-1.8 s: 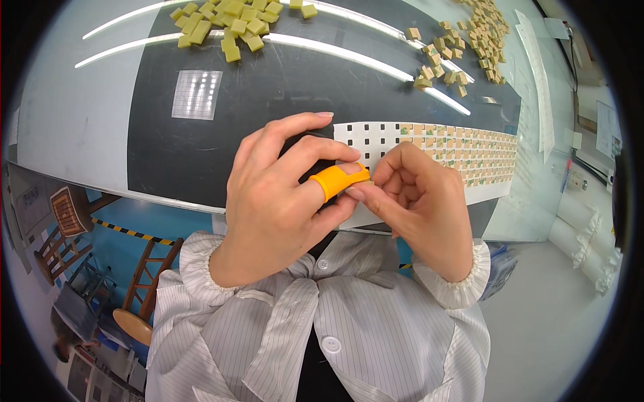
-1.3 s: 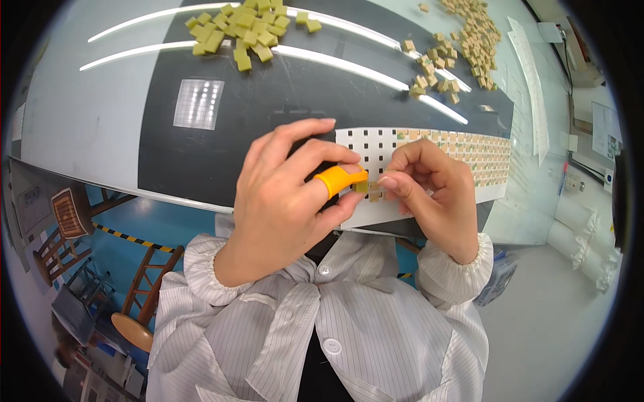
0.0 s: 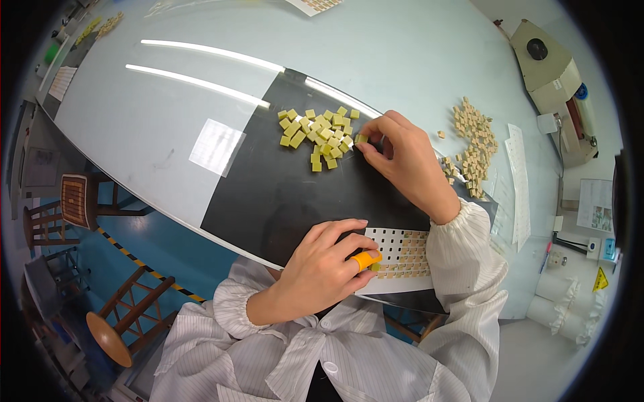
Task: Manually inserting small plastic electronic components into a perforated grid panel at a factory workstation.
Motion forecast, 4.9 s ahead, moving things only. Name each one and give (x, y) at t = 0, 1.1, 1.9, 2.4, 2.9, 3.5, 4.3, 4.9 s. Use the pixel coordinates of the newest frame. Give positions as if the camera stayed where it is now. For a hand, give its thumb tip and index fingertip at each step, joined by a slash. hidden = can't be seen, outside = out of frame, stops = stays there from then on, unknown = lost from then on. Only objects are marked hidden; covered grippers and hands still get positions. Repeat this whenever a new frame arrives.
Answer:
small yellow-green block: (360, 139) (385, 267) (376, 266) (378, 268) (372, 268) stops
left hand: (368, 273)/(367, 259) (361, 271)/(366, 251) (360, 271)/(362, 249) (367, 272)/(371, 258) (356, 268)/(360, 258) stops
right hand: (364, 144)/(367, 134) (387, 273)/(390, 262) (376, 277)/(387, 264) (387, 271)/(394, 263) stops

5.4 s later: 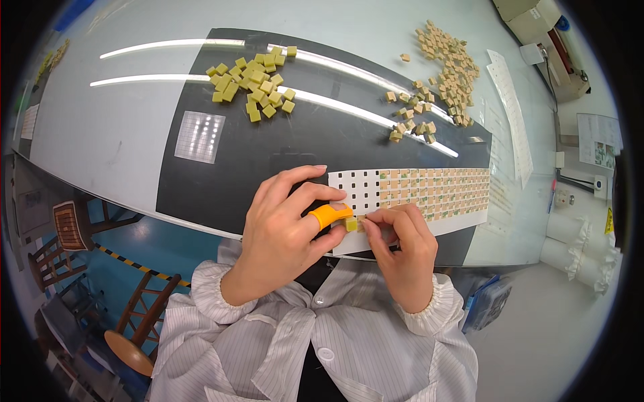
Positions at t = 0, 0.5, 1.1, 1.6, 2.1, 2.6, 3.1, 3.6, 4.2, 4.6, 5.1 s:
right hand: (369, 224)/(375, 217) (373, 224)/(383, 220) (359, 222)/(363, 226) (357, 225)/(363, 227) (358, 224)/(362, 226) (351, 227)/(362, 225) (362, 232)/(368, 220) (389, 220)/(394, 210) (377, 228)/(386, 223) (363, 225)/(370, 229) (360, 226)/(368, 230)

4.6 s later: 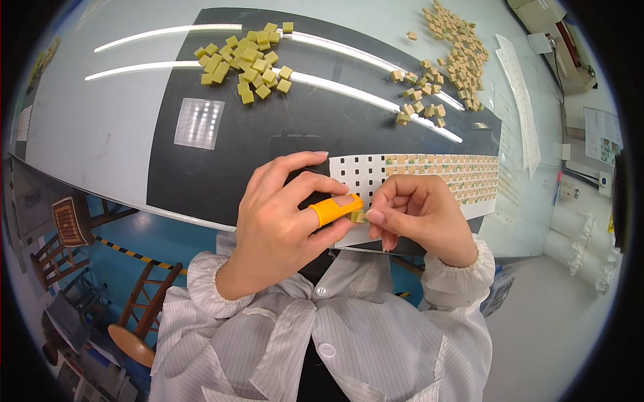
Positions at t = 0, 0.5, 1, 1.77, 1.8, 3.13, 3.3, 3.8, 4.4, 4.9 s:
small yellow-green block: (357, 216) hidden hidden (411, 143) (417, 142) stops
right hand: (368, 215)/(375, 218) (364, 215)/(373, 220) (363, 213)/(369, 221) (408, 181)/(414, 169) (407, 186)/(413, 173) (373, 223)/(382, 219) (372, 225)/(382, 219) (363, 215)/(370, 217) (360, 215)/(366, 220) (354, 219)/(365, 212)

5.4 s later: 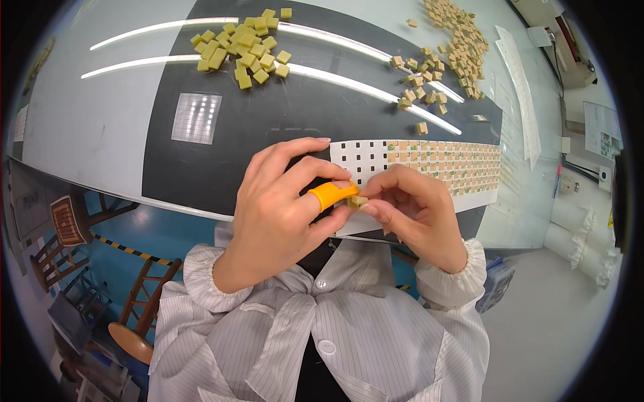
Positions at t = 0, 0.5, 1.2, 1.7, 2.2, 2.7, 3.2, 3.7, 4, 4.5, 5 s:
small tan adhesive sticker: hidden hidden (380, 204) (380, 204) (380, 204) (380, 204) (379, 205) (384, 205) (360, 203) stops
right hand: (365, 207)/(370, 197) (364, 198)/(367, 198) (389, 214)/(393, 205) (388, 212)/(393, 202) (387, 212)/(393, 202) (389, 210)/(398, 204) (387, 212)/(393, 204) (386, 209)/(393, 206) (364, 202)/(372, 207) unknown

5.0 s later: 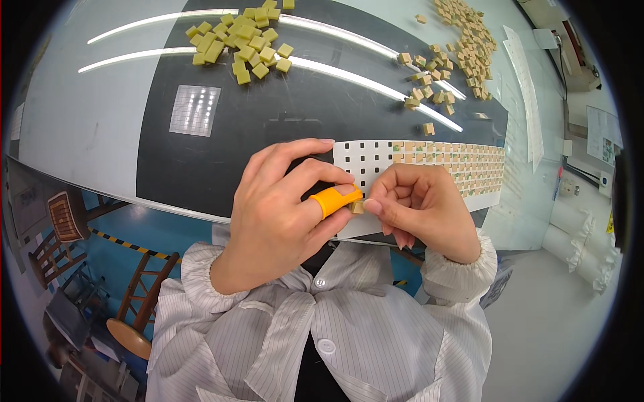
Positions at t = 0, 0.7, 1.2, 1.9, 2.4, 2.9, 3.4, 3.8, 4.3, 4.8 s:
small yellow-green block: hidden hidden hidden hidden hidden (286, 41) (288, 41) (286, 42) (293, 43) (376, 207)
right hand: (367, 206)/(376, 210) (357, 212)/(372, 207) (423, 119)/(433, 107) (309, 46)/(295, 34) (271, 32)/(276, 24) (294, 34)/(289, 26) (304, 44)/(289, 32) (298, 46)/(295, 35) (298, 47)/(296, 34) (383, 212)/(381, 199)

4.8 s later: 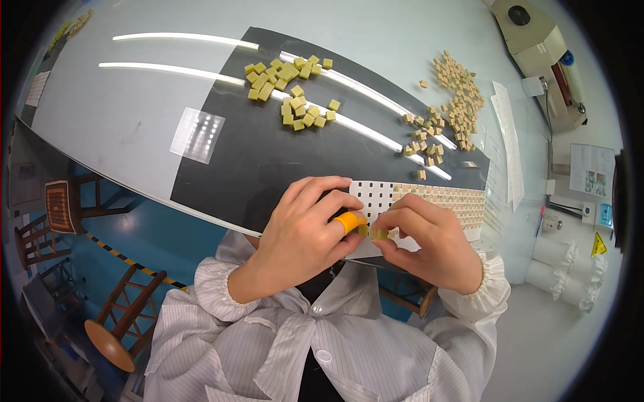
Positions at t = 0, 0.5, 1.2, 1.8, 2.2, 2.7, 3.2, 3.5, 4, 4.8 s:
small tan and green adhesive sticker: hidden hidden hidden (393, 190) (393, 190) (393, 190) (393, 190) (394, 190) (396, 222) (391, 225)
left hand: (349, 234)/(354, 221) (345, 234)/(351, 218) (347, 231)/(356, 216) (363, 233)/(373, 208) (366, 235)/(374, 215) stops
right hand: (383, 239)/(383, 226) (373, 242)/(372, 225) (399, 188)/(400, 187) (411, 201)/(414, 197) (404, 203)/(405, 193) (397, 200)/(400, 189) (398, 198)/(401, 190) (396, 196)/(402, 190) (398, 220)/(401, 224) (393, 226)/(393, 229)

